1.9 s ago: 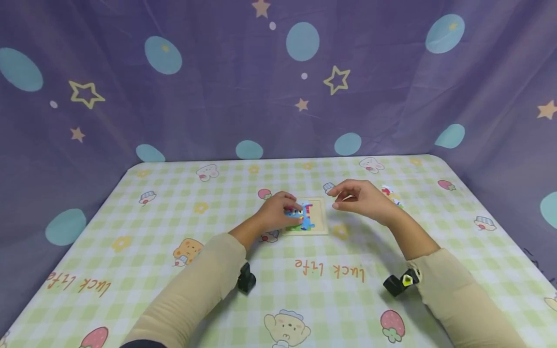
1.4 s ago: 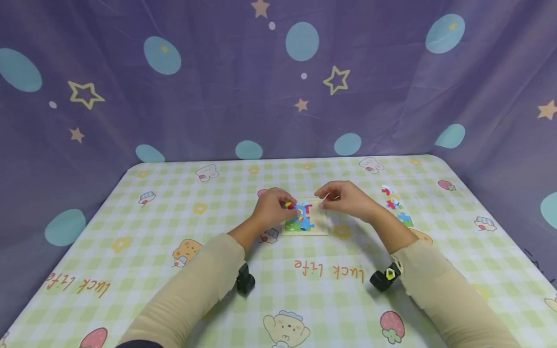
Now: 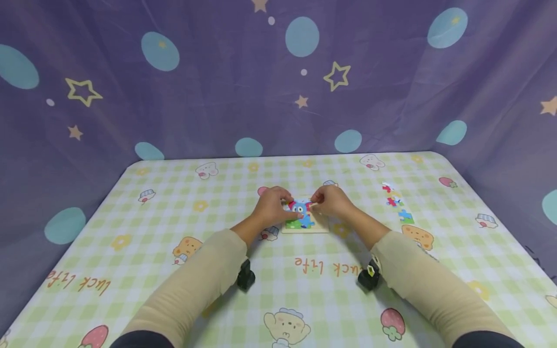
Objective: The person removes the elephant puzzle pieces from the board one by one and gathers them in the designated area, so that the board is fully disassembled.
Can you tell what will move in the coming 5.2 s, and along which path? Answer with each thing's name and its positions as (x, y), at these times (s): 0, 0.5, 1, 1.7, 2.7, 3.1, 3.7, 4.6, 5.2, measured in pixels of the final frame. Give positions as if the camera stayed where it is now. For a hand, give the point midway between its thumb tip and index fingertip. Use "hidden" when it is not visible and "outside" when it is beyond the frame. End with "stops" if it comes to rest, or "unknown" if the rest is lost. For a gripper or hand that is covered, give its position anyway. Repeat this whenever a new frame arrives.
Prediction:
pale blue puzzle piece with red tabs: (303, 203) (303, 201) (304, 200) (316, 197) (339, 199) (352, 191) (365, 182) (369, 187) (369, 188)
right hand: (306, 205) (306, 203) (307, 199) (316, 197) (340, 195) (353, 186) (366, 178) (369, 183) (372, 184)

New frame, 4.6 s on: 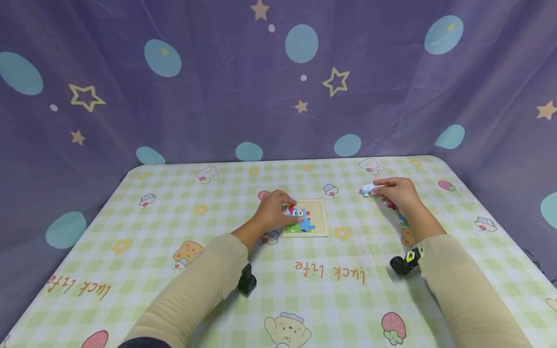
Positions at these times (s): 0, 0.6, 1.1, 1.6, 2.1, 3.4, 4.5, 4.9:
right hand: (369, 187) (371, 187) (372, 181) (365, 179) (353, 180) (305, 204) (299, 217) (299, 215)

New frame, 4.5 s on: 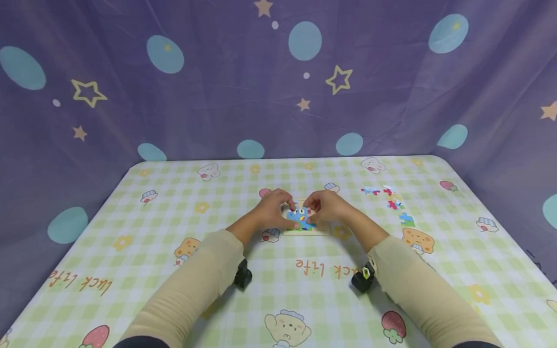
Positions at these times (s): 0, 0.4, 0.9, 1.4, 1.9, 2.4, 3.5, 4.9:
blue puzzle piece with elephant eye: (304, 214) (304, 212) (307, 211) (312, 209) (326, 209) (339, 208) (370, 207) (378, 206)
right hand: (300, 215) (301, 213) (304, 207) (311, 203) (323, 202) (337, 202) (367, 199) (369, 197)

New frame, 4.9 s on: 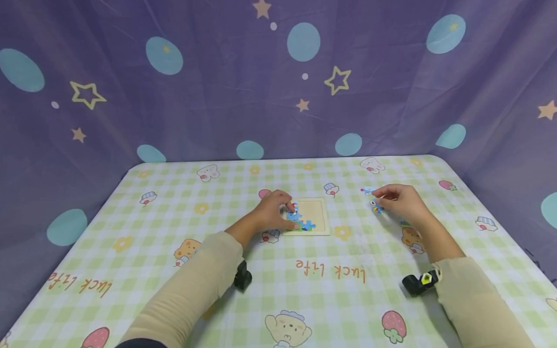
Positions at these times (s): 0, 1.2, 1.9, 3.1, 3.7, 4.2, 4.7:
blue and green puzzle piece: (306, 226) (306, 226) (306, 226) (306, 226) (305, 224) (315, 225) (332, 223)
right hand: (369, 197) (334, 202) (312, 215) (305, 229) (305, 224) (316, 221) (333, 221)

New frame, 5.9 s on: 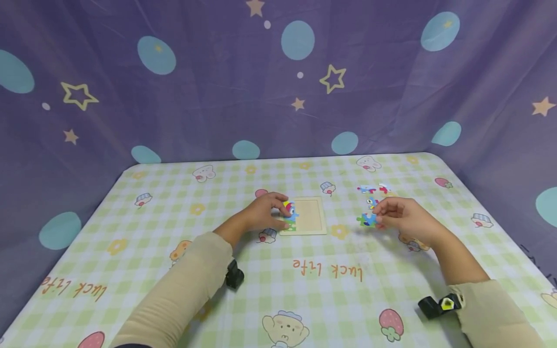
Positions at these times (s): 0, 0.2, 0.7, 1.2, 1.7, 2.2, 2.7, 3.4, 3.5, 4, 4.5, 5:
blue and green puzzle piece: (367, 220) (372, 220) (380, 219) stops
right hand: (368, 217) (374, 215) (382, 214) (380, 219) (380, 220) (376, 215) (365, 211) (343, 205) (339, 205) (318, 207) (298, 204) (289, 206)

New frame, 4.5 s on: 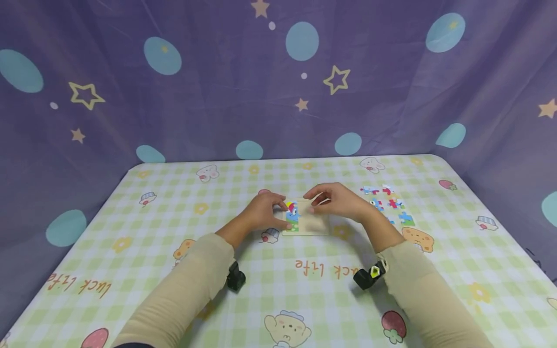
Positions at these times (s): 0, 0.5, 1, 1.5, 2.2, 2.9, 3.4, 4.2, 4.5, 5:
yellow and red puzzle piece: (292, 207) (291, 206) (290, 207) (292, 207) (300, 205) (309, 204) (323, 194) (342, 187) (346, 188) (351, 188)
right hand: (301, 204) (292, 206) (293, 211) (293, 210) (299, 208) (311, 205) (322, 197) (340, 190) (345, 190) (350, 191)

